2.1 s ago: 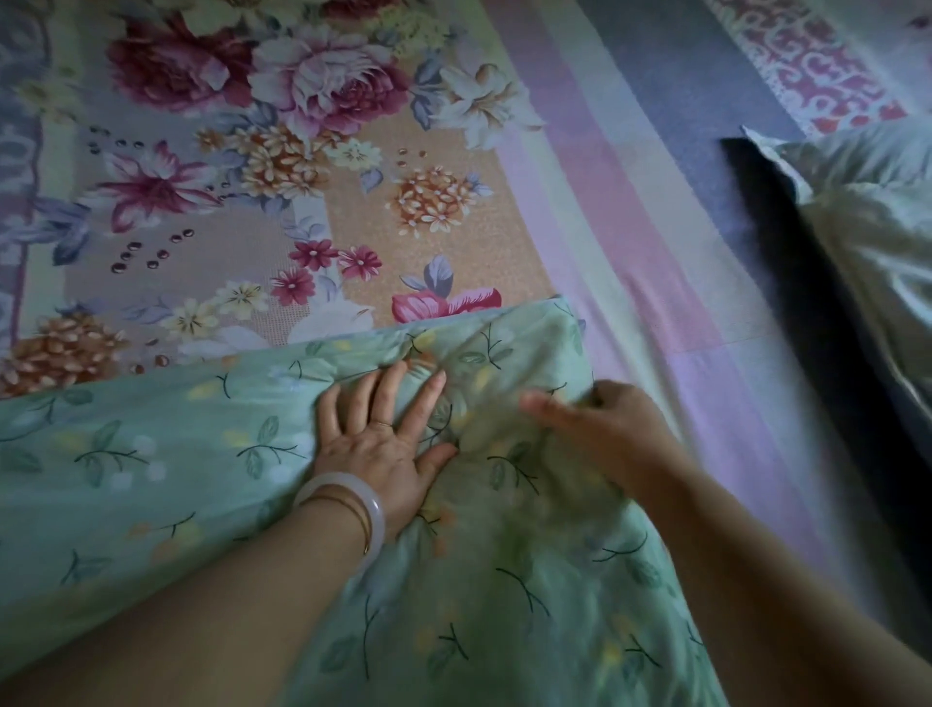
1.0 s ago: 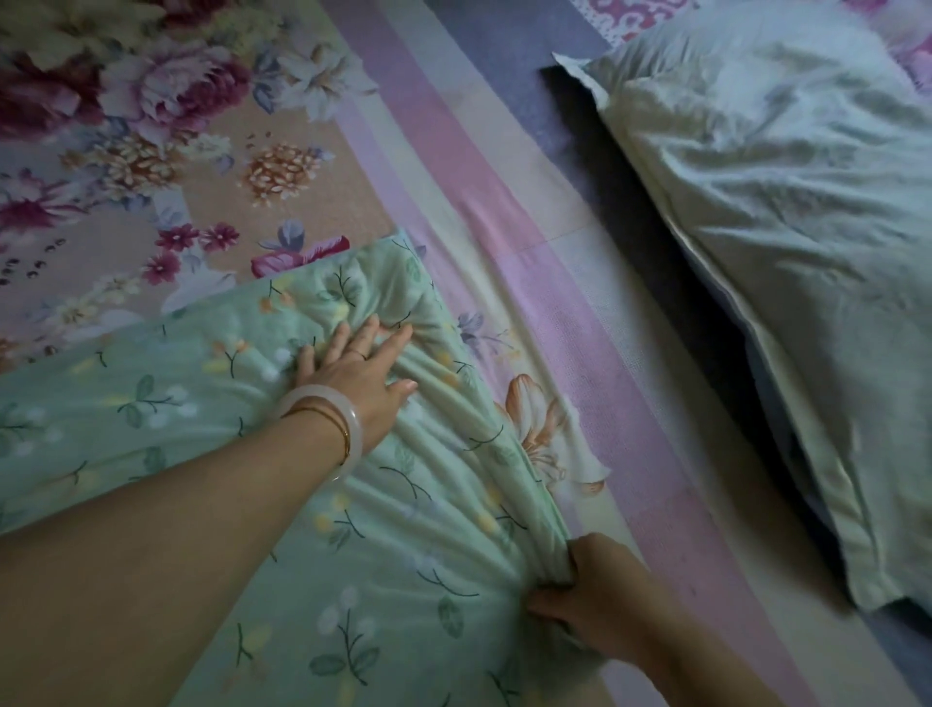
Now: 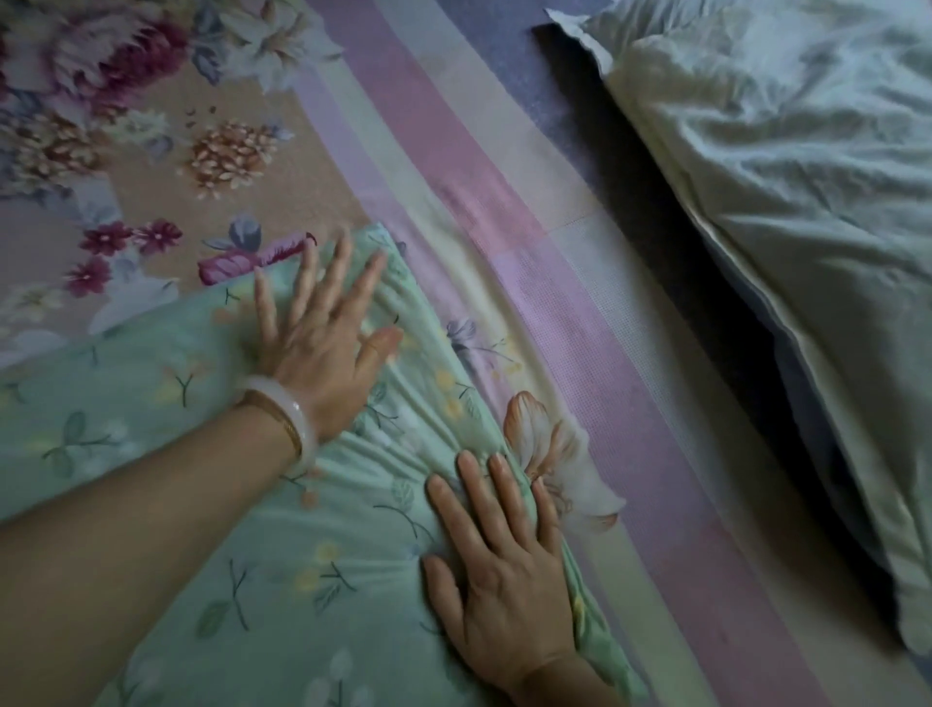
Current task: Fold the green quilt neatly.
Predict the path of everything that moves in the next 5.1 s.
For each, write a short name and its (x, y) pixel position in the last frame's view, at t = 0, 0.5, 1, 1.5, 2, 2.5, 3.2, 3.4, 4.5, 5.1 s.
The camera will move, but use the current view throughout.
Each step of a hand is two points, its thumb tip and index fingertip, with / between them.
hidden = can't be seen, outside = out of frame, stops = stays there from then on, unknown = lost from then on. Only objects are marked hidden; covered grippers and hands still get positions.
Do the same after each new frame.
green floral quilt: (233, 561) (233, 561) (233, 561) (282, 599) (119, 700) outside outside outside (56, 667) (56, 667)
left hand: (397, 318)/(380, 245) (408, 410)/(395, 341) (415, 404)/(503, 349) (402, 385)/(425, 372) (29, 409)/(105, 394) outside outside outside outside outside
right hand: (429, 555)/(438, 475) (431, 551)/(439, 476) (430, 553)/(440, 478) (473, 549)/(518, 464) outside outside outside outside outside outside

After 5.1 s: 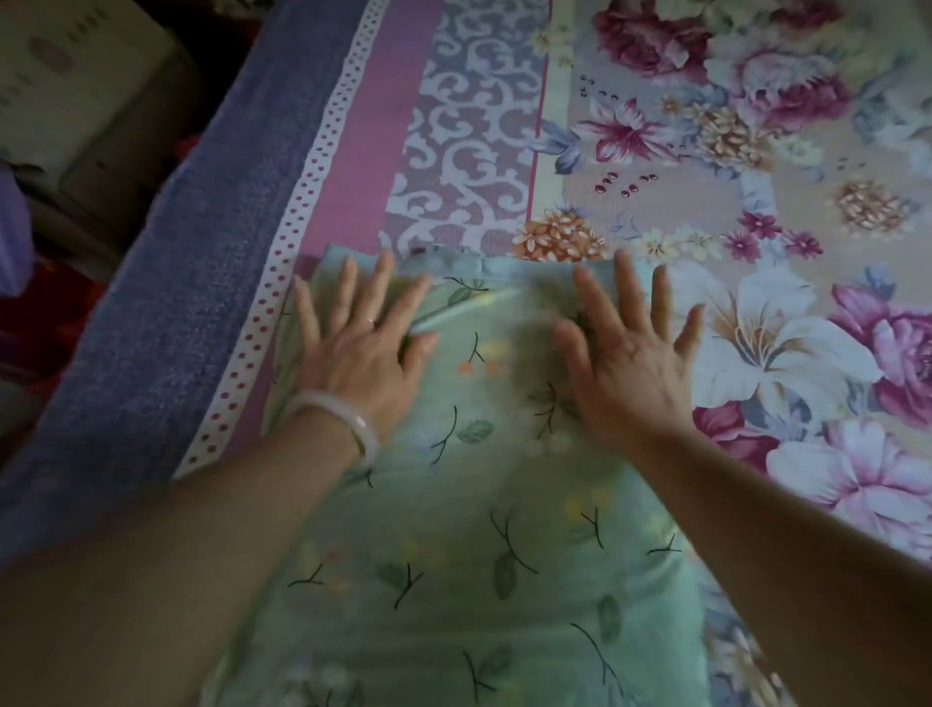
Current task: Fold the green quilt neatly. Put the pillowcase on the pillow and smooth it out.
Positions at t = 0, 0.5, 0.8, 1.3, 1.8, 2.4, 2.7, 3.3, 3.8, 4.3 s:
green floral quilt: (481, 488) (481, 488) (468, 504) (462, 508) (446, 521) (454, 527) (454, 533) (448, 542) stops
left hand: (424, 322)/(417, 265) (392, 332)/(359, 286) (318, 548)/(285, 529) outside outside (206, 672)/(178, 688) (244, 614)/(193, 619) (340, 669)/(309, 581) (326, 665)/(338, 566) outside
right hand: (566, 323)/(584, 268) (579, 339)/(612, 287) (637, 577)/(652, 555) outside outside outside outside outside/(573, 630) outside outside

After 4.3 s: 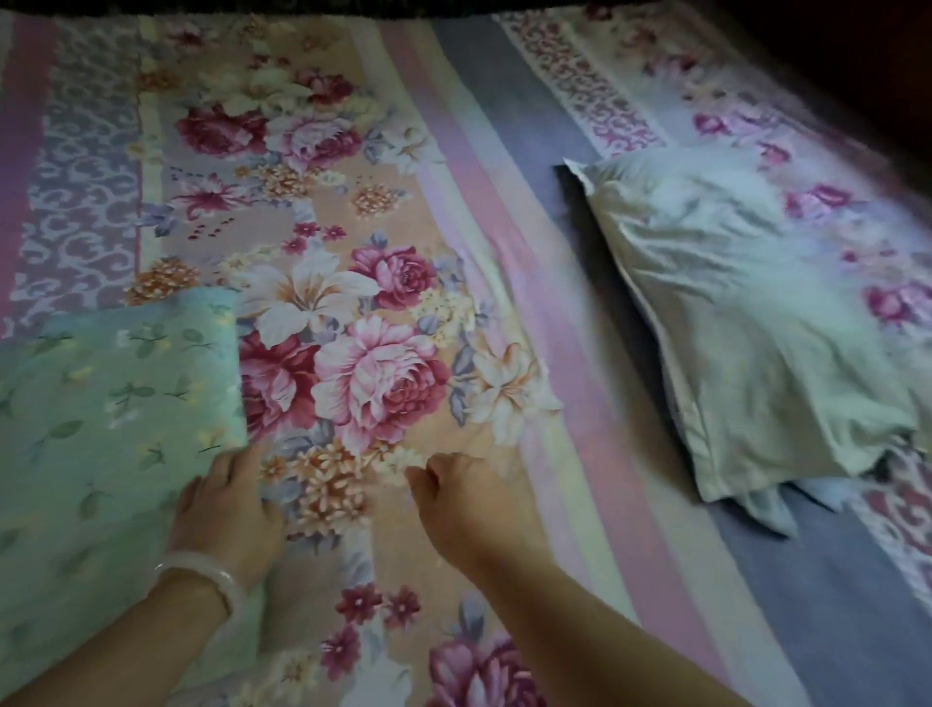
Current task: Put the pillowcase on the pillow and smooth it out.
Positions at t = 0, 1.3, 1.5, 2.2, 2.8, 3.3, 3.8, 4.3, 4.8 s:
pale green and blue-grey pillow: (735, 313) (735, 313) (735, 313) (733, 308) (762, 306) (812, 294) (868, 265) (898, 221) (871, 274)
left hand: (268, 510)/(264, 448) (602, 389)/(588, 336) (624, 391)/(606, 346) (715, 335)/(647, 342) (788, 326)/(741, 310) outside/(894, 253) (874, 269)/(866, 287) (876, 223)/(820, 255) (914, 270)/(853, 301)
right hand: (414, 459)/(432, 488) (740, 377)/(737, 333) (742, 357)/(740, 308) (781, 335)/(761, 294) (798, 269)/(773, 297) (848, 258)/(834, 244) outside outside outside

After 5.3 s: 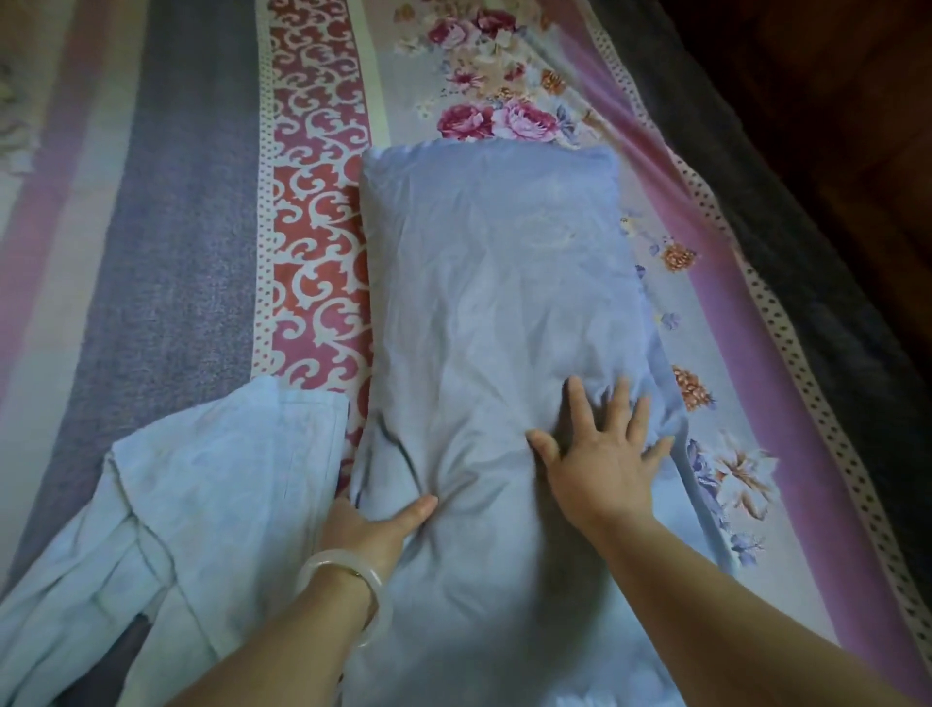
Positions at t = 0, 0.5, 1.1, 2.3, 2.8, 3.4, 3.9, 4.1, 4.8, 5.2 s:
pale green and blue-grey pillow: (510, 415) (526, 383) stops
light blue patterned towel pillowcase: (189, 539) (182, 551) (165, 553) (97, 335) (156, 109) (253, 110) (343, 15) outside outside (493, 187)
left hand: (434, 493)/(363, 485) (335, 524)/(285, 526) (233, 495)/(245, 499) unknown
right hand: (534, 424)/(572, 375) (529, 447)/(558, 400) (506, 456)/(522, 444) unknown

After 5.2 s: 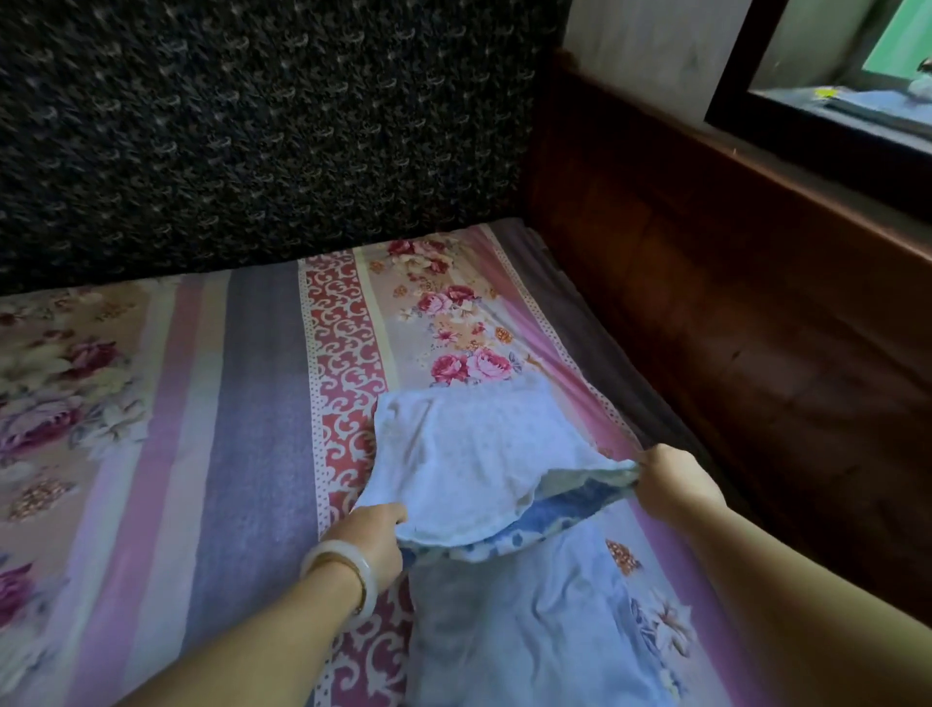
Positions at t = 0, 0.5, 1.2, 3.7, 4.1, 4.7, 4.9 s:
pale green and blue-grey pillow: (510, 568) (510, 568) (510, 568) (545, 549) (629, 494) (616, 537) (612, 532)
light blue patterned towel pillowcase: (481, 466) (493, 557) (505, 590) (542, 549) (628, 494) (621, 530) (619, 526)
left hand: (373, 543)/(401, 533) outside outside unknown
right hand: (658, 482)/(646, 486) (669, 646)/(658, 632) outside (618, 509)/(620, 491) (723, 475)/(729, 454) (672, 525)/(698, 504) (657, 534)/(679, 508)

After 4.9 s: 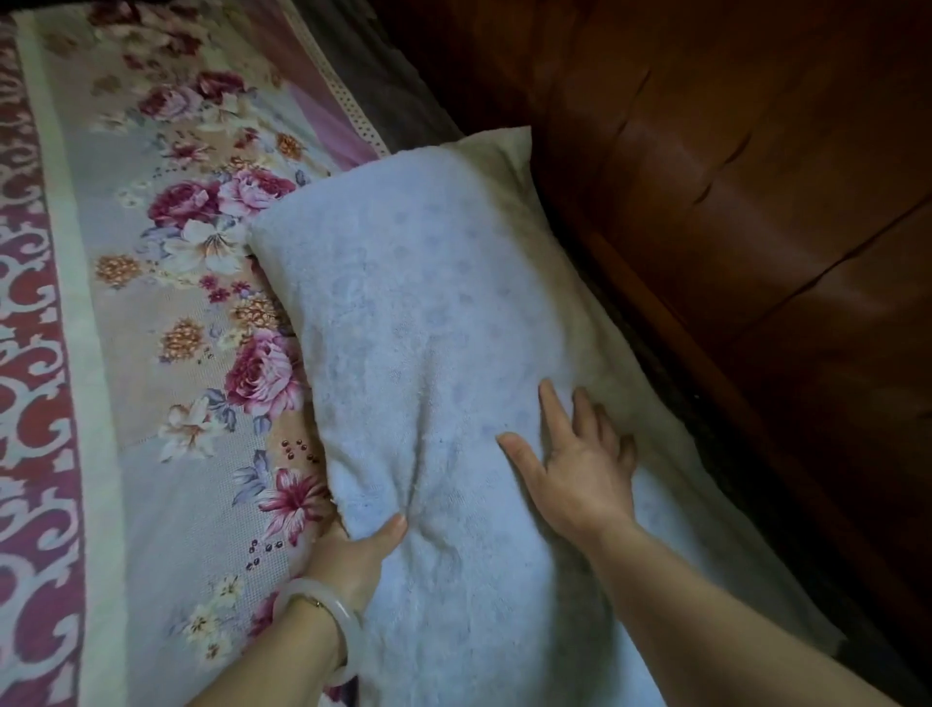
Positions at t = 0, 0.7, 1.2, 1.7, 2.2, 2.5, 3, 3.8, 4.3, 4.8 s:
pale green and blue-grey pillow: (481, 423) (462, 417) (439, 412) stops
light blue patterned towel pillowcase: (481, 415) (464, 406) (454, 401) (454, 401) (442, 383) (431, 385) (424, 392) (446, 412) stops
left hand: (417, 502)/(392, 502) (355, 385)/(351, 402) (443, 290)/(432, 224) (435, 259)/(394, 238) (430, 267)/(390, 239) (427, 268)/(389, 241) (427, 265)/(387, 238) (407, 267)/(370, 246) (527, 462)/(508, 395) outside
right hand: (508, 427)/(549, 376) (521, 438)/(556, 384) (509, 435)/(548, 396) (508, 418)/(539, 386) (502, 273)/(518, 251) (465, 209)/(484, 178) (464, 183)/(483, 175) (532, 363)/(571, 327) (678, 546)/(703, 510) (637, 646)/(652, 649)

